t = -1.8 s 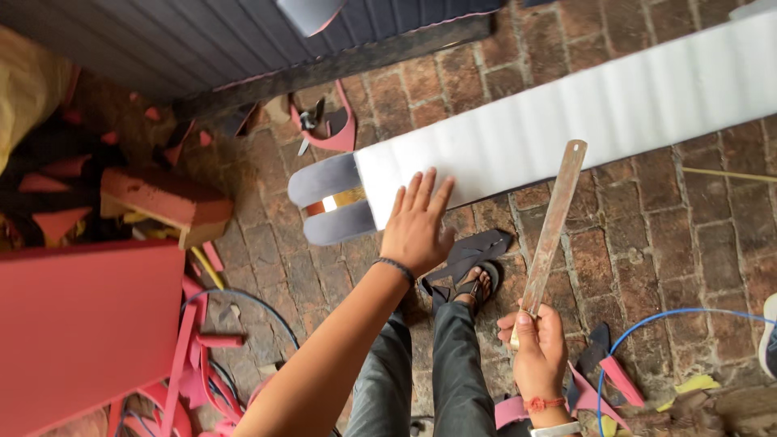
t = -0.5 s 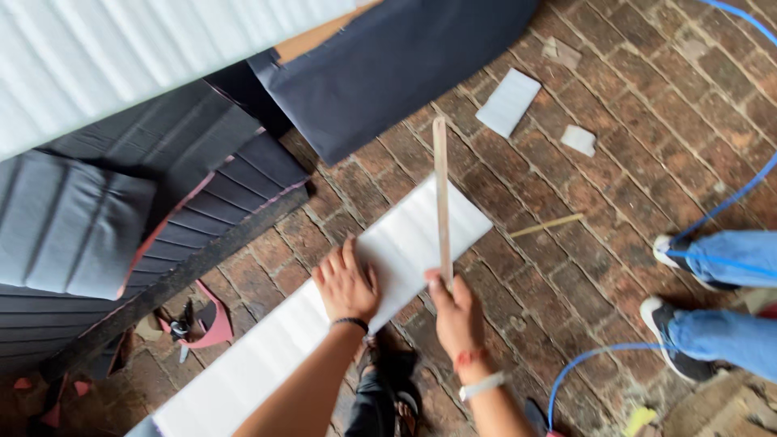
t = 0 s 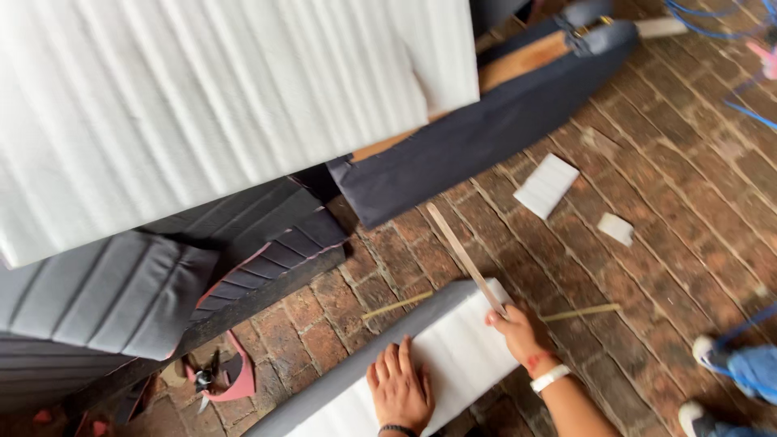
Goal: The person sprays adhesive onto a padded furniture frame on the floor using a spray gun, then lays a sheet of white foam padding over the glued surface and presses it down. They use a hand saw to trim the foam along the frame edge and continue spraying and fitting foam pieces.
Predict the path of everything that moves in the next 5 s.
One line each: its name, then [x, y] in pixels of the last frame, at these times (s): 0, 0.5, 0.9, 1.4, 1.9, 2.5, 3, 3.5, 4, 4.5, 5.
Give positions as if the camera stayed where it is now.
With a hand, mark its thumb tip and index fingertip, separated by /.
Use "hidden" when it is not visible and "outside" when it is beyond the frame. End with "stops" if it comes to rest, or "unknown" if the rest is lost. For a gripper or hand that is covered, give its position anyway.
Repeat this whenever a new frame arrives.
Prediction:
flat metal saw blade: [467, 261] [401, 305] [318, 342] [483, 181] [528, 50] [491, 87] [512, 104] [565, 144] [544, 224] [475, 331] outside
grey armrest frame topped with a white foam strip: [370, 395] outside outside [311, 390] outside stops
grey padded armrest frame with wooden strip: [480, 115] [480, 115] [480, 115] [480, 115] [481, 88] [536, 169] [553, 181] [565, 203] [549, 206] stops
left hand: [422, 369]/[400, 336] [371, 393]/[347, 350] [345, 415]/[291, 391] [325, 355]/[305, 356] [324, 190]/[313, 195] [425, 311]/[416, 340] [406, 265]/[394, 279] [414, 277]/[400, 286] [441, 325]/[443, 321] outside outside
right hand: [491, 315]/[491, 321] [442, 353]/[440, 360] [363, 383]/[361, 388] [491, 224]/[484, 223] [528, 104]/[528, 91] [534, 93]/[528, 88] [544, 130]/[551, 139] [562, 186]/[565, 183] [554, 298]/[550, 285] outside/[465, 414] outside

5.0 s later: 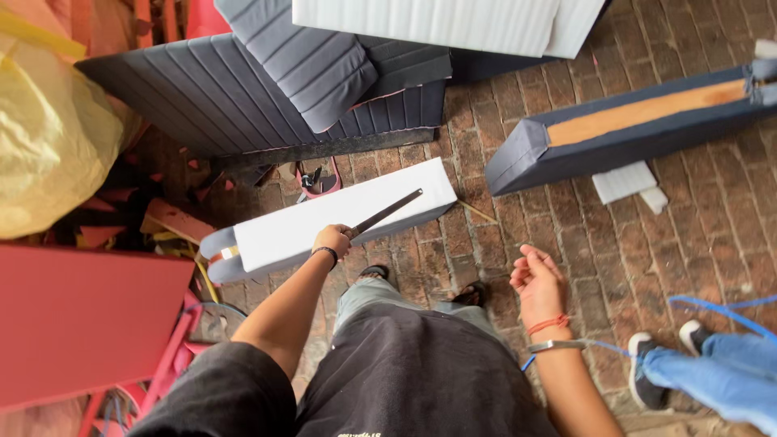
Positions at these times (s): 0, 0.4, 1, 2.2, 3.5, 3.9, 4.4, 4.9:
flat metal saw blade: [379, 216] [369, 226] stops
metal spray gun with cup: hidden hidden outside outside outside outside outside [774, 50]
blue spray gun air hose: hidden hidden [538, 385] [538, 385] [494, 304] [562, 277] [603, 284] [607, 278]
left hand: [352, 230]/[356, 232] [318, 247]/[311, 231] [412, 327]/[418, 317] outside [676, 329]/[667, 309] [580, 266]/[550, 274] [634, 234]/[599, 242] [641, 197]/[612, 195]
right hand: [533, 255]/[525, 251] [511, 318]/[507, 311] outside outside [702, 280]/[750, 273] outside [739, 121]/[736, 119] [706, 117]/[705, 112]

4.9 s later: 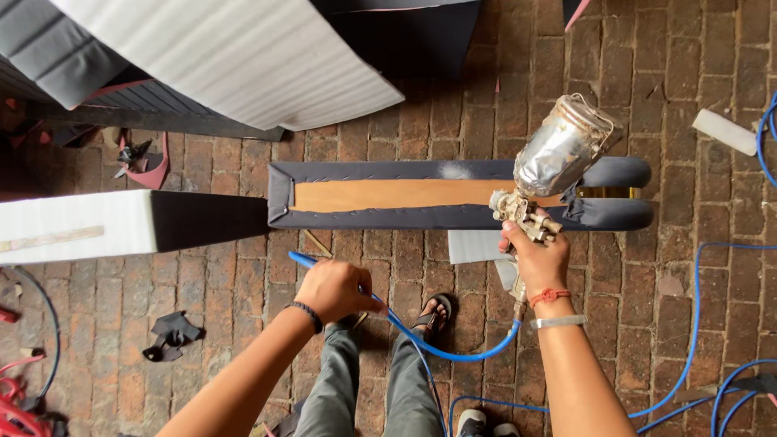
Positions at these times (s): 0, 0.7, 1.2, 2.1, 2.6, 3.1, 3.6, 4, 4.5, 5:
metal spray gun with cup: [549, 176] [669, 174] [676, 154] [671, 165] [679, 171] [665, 207] [688, 177] [687, 156] [554, 135] [387, 131]
blue spray gun air hose: [437, 351] [503, 360] [513, 354] [532, 372] [534, 377] [535, 405] [536, 383] [534, 370] [483, 345] [425, 332]
left hand: [382, 313]/[360, 297] [474, 328]/[452, 310] [504, 324]/[480, 308] [520, 337]/[493, 318] [522, 340]/[496, 323] [521, 357]/[495, 334] [516, 343]/[491, 326] [512, 331]/[486, 315] [426, 296]/[408, 282] [316, 299]/[301, 294]
right hand: [510, 225]/[516, 216] [617, 215]/[612, 209] [625, 195]/[622, 195] [630, 207]/[625, 208] [633, 214]/[631, 217] [625, 249]/[624, 246] [636, 222]/[636, 217] [630, 205]/[631, 201] [525, 189]/[525, 185] [406, 178]/[407, 172]

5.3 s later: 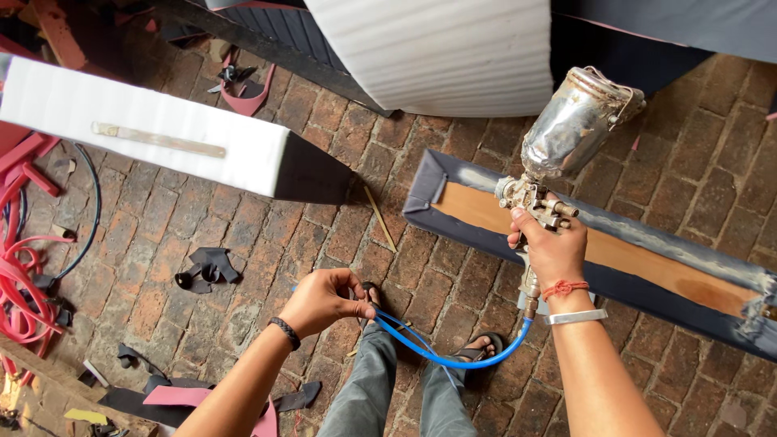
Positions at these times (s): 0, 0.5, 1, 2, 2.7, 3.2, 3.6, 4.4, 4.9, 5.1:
metal spray gun with cup: [561, 160] [499, 141] [503, 207] outside outside outside outside [592, 217] [696, 308] [766, 348]
blue spray gun air hose: [443, 362] [404, 347] [398, 396] outside outside outside outside [465, 410] outside outside
left hand: [373, 315]/[357, 303] [330, 300]/[316, 289] [343, 327]/[334, 306] [555, 429]/[534, 386] outside/[595, 423] outside/[585, 410] [545, 401]/[524, 362] [396, 341]/[384, 311] [414, 366]/[404, 332] [447, 389]/[436, 351]
right hand: [517, 210]/[518, 205] [470, 196]/[476, 191] [472, 256]/[479, 248] [749, 390]/[752, 387] [776, 395]/[771, 389] outside [722, 359]/[725, 354] [542, 271]/[543, 265] [615, 335]/[630, 330] [664, 366]/[671, 366]

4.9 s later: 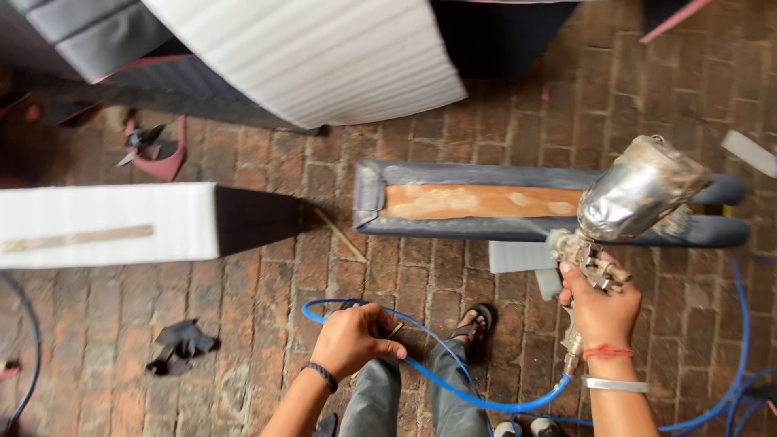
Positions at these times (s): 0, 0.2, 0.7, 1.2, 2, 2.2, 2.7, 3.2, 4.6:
metal spray gun with cup: [617, 221] [677, 235] [764, 254] outside outside outside outside outside hidden
blue spray gun air hose: [480, 403] [515, 418] [584, 420] outside outside outside outside outside hidden
left hand: [406, 360]/[387, 331] [442, 369]/[422, 338] [506, 364]/[483, 333] [523, 391]/[505, 355] outside outside outside outside [139, 164]/[154, 153]
right hand: [566, 266]/[576, 257] [611, 278]/[617, 276] [685, 293]/[695, 287] [728, 332]/[730, 322] outside outside outside outside [328, 130]/[346, 117]

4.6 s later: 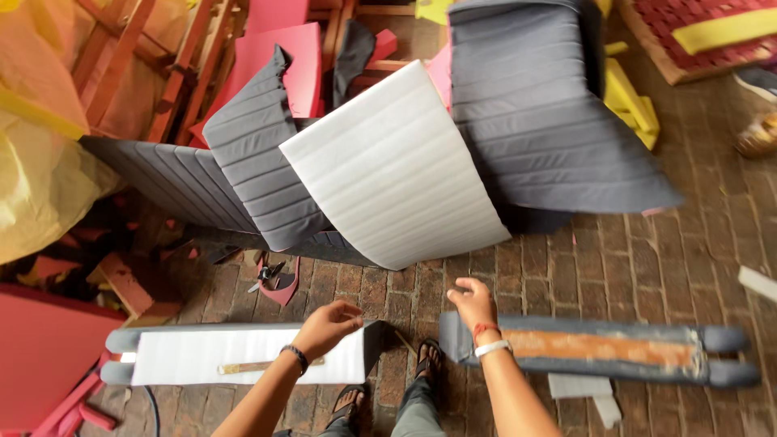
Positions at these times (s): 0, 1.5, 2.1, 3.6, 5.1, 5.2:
large white foam sheet: [391, 170] [455, 332] outside [599, 394] [594, 394] [584, 397]
left hand: [360, 325]/[359, 314] [365, 319]/[364, 309] outside [591, 352]/[581, 343] [654, 346]/[657, 326] [630, 342]/[629, 323]
right hand: [449, 293]/[458, 282] [507, 343]/[523, 320] outside [694, 410]/[718, 400] [658, 362]/[678, 338] [652, 360]/[673, 337]

